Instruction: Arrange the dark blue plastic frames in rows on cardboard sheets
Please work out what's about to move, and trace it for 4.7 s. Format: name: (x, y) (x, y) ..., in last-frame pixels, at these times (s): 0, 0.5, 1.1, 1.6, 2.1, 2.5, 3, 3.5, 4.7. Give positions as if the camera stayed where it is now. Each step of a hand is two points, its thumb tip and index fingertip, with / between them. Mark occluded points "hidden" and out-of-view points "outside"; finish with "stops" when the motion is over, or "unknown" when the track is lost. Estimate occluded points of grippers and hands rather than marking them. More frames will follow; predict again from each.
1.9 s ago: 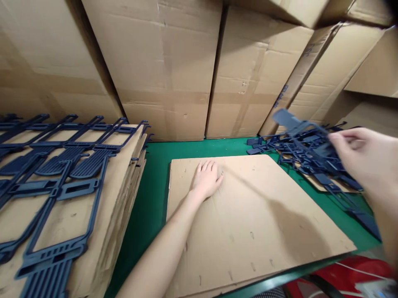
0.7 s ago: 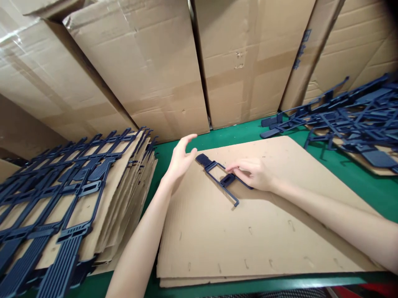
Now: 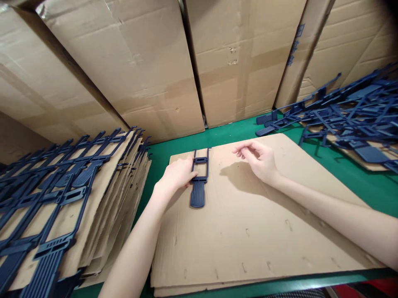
dark blue plastic frame: (200, 175) (196, 178) (182, 176) stops
dark blue plastic frame: hidden hidden hidden hidden hidden (296, 116) (219, 197) (234, 197) (188, 251)
left hand: (196, 173)/(195, 163) (184, 170)/(180, 166) (174, 164)/(176, 158) (175, 155)/(172, 148) (171, 157)/(174, 152) (171, 158)/(175, 153) (171, 162)/(176, 154) (171, 162)/(176, 154) (175, 159)/(176, 155)
right hand: (242, 148)/(236, 151) (233, 169)/(225, 174) (232, 170)/(225, 177) (230, 171)/(223, 176) (278, 125)/(275, 123) (284, 111)/(279, 101) (223, 182)/(213, 183) (240, 176)/(234, 177) (184, 224)/(188, 220)

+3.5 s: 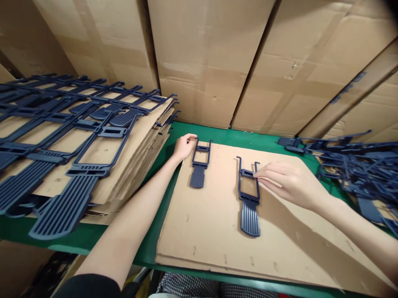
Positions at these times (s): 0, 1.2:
dark blue plastic frame: (249, 195) (196, 225)
right hand: (264, 178)/(256, 177) (198, 200)/(201, 198)

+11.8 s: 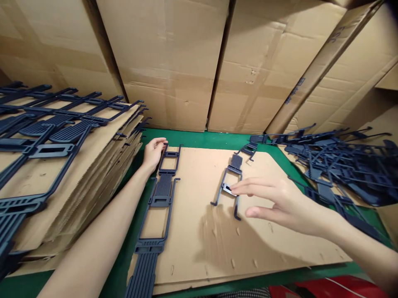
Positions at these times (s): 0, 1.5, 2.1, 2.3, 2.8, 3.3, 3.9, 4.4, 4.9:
dark blue plastic frame: (231, 182) (232, 186) (220, 167) (227, 175) (200, 172) (195, 169) stops
dark blue plastic frame: (250, 148) (250, 148) (250, 148) (250, 148) (250, 148) (250, 148) (250, 148) (237, 148) (225, 153)
right hand: (246, 207)/(230, 193) (305, 187)/(299, 188) (233, 172)/(222, 166) (227, 176)/(230, 173) (208, 177)/(203, 172) (204, 178)/(198, 169) (226, 152)/(222, 146) (236, 150)/(233, 152) (226, 153)/(223, 155)

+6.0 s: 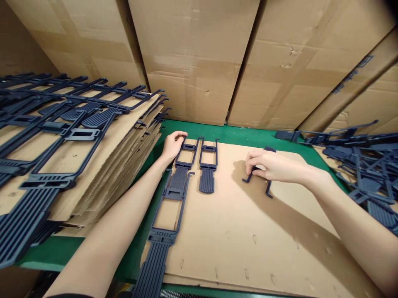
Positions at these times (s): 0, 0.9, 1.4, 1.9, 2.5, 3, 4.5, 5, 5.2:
dark blue plastic frame: (262, 170) (230, 215) (210, 227) (201, 227) stops
left hand: (183, 138)/(188, 135) (183, 138)/(188, 136) (181, 138)/(186, 132) (214, 159)/(221, 158) (188, 176)/(194, 174) (191, 176)/(193, 175) (193, 178)/(195, 174) (191, 175)/(194, 173) (194, 173)/(195, 174)
right hand: (253, 171)/(250, 177) (236, 170)/(233, 172) (223, 187)/(212, 185) (220, 190)/(212, 188) (221, 193)/(212, 192) (221, 194)/(214, 193) (218, 200)/(211, 197) (218, 199)/(215, 198) (218, 198)/(212, 194)

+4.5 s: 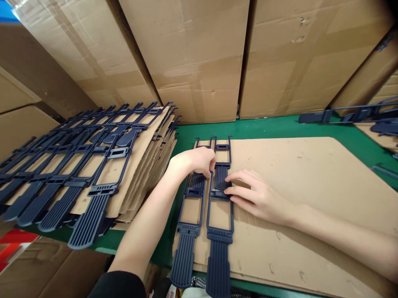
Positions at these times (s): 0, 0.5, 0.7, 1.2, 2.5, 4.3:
dark blue plastic frame: (220, 223) (220, 222) (221, 222) (221, 222) (222, 220) (223, 187)
flat cardboard sheets: (277, 203) (277, 203) (277, 203) (277, 203) (277, 203) (278, 181)
left hand: (209, 177)/(210, 173) (207, 175)/(210, 172) (210, 172)/(211, 173) (206, 173)/(210, 172) (229, 180)/(231, 158) (181, 168)/(180, 159)
right hand: (235, 197)/(228, 194) (234, 196)/(232, 194) (234, 195)/(229, 191) (234, 195)/(224, 191) (231, 194)/(224, 185) outside

